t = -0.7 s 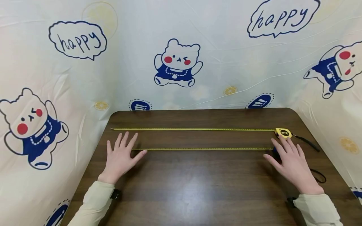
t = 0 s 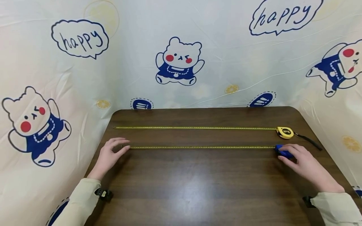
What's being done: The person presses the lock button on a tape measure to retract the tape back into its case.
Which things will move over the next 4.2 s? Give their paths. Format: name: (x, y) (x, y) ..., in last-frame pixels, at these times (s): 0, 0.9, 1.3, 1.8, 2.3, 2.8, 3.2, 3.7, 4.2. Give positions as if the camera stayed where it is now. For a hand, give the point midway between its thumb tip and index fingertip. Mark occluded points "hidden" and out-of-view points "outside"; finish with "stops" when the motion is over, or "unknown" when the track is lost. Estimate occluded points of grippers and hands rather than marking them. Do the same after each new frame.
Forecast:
left hand: (123, 145) (121, 147) (120, 148) (119, 149) (119, 148) (123, 145) (122, 145) (126, 146) (131, 146)
right hand: (275, 155) (275, 152) (273, 152) (275, 152) (280, 153) (276, 153) (275, 147) (274, 151) (270, 152)

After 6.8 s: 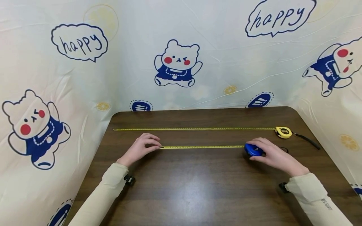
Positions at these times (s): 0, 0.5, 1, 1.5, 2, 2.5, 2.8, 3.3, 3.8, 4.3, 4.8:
blue tape measure: (254, 150) (251, 150) (247, 150) (244, 151) (241, 152) (238, 153) (235, 153) (230, 154) (226, 154) (223, 156) (218, 158)
left hand: (154, 148) (157, 147) (160, 148) (164, 149) (167, 149) (171, 150) (173, 150) (178, 152) (183, 153) (187, 153) (191, 154)
right hand: (243, 151) (240, 151) (236, 151) (234, 153) (231, 154) (227, 154) (224, 155) (220, 156) (215, 156) (212, 158) (208, 159)

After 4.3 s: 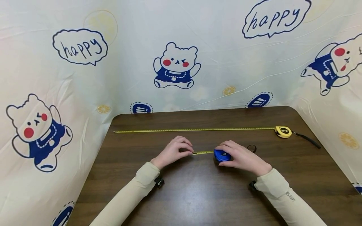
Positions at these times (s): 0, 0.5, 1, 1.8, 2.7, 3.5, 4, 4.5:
blue tape measure: (222, 156) (218, 158) (214, 158) (213, 159) (216, 159) (218, 160) stops
left hand: (187, 154) (191, 155) (194, 156) (195, 156) (192, 154) (183, 149) (170, 147) (156, 145)
right hand: (212, 158) (207, 160) (203, 161) (203, 161) (205, 161) (208, 161) (218, 157) (238, 152)

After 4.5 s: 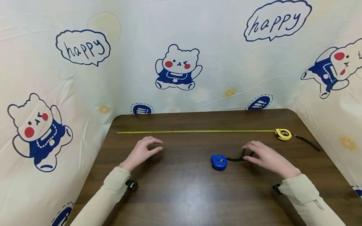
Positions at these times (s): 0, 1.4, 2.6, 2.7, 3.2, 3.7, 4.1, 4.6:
yellow tape measure: (283, 134) (283, 134) (282, 132) (283, 132) (282, 132) (282, 133) (286, 134) (292, 134)
left hand: (157, 146) (131, 133) (111, 132) (111, 132) (111, 134) stops
right hand: (239, 154) (274, 138) (278, 135) (278, 135) (276, 135) (277, 135) (278, 138) (285, 138)

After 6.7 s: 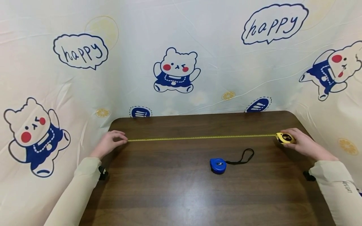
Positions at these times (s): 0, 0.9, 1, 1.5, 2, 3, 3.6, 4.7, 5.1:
yellow tape measure: (286, 138) (272, 138) (271, 138) (265, 138) (258, 138) (247, 139) (239, 139) (225, 141) (223, 142)
left hand: (121, 141) (131, 142) (132, 142) (138, 142) (144, 141) (157, 140) (166, 139) (180, 141) (183, 141)
right hand: (278, 139) (263, 140) (263, 140) (256, 140) (250, 140) (239, 141) (231, 142) (217, 144) (214, 144)

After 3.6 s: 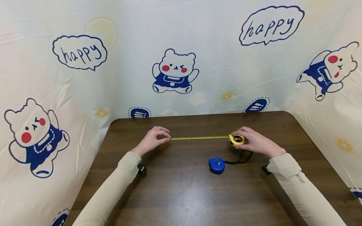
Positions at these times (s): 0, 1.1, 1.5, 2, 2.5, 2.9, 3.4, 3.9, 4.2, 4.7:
yellow tape measure: (237, 139) (224, 141) (221, 142) (216, 142) (213, 144) (213, 145) (220, 142) (234, 138) (240, 136) (242, 134)
left hand: (165, 139) (179, 141) (182, 141) (187, 142) (192, 142) (193, 143) (188, 143) (182, 144) (176, 145) (170, 143)
right hand: (229, 142) (216, 144) (213, 144) (208, 145) (204, 146) (204, 147) (211, 145) (226, 139) (231, 137) (234, 135)

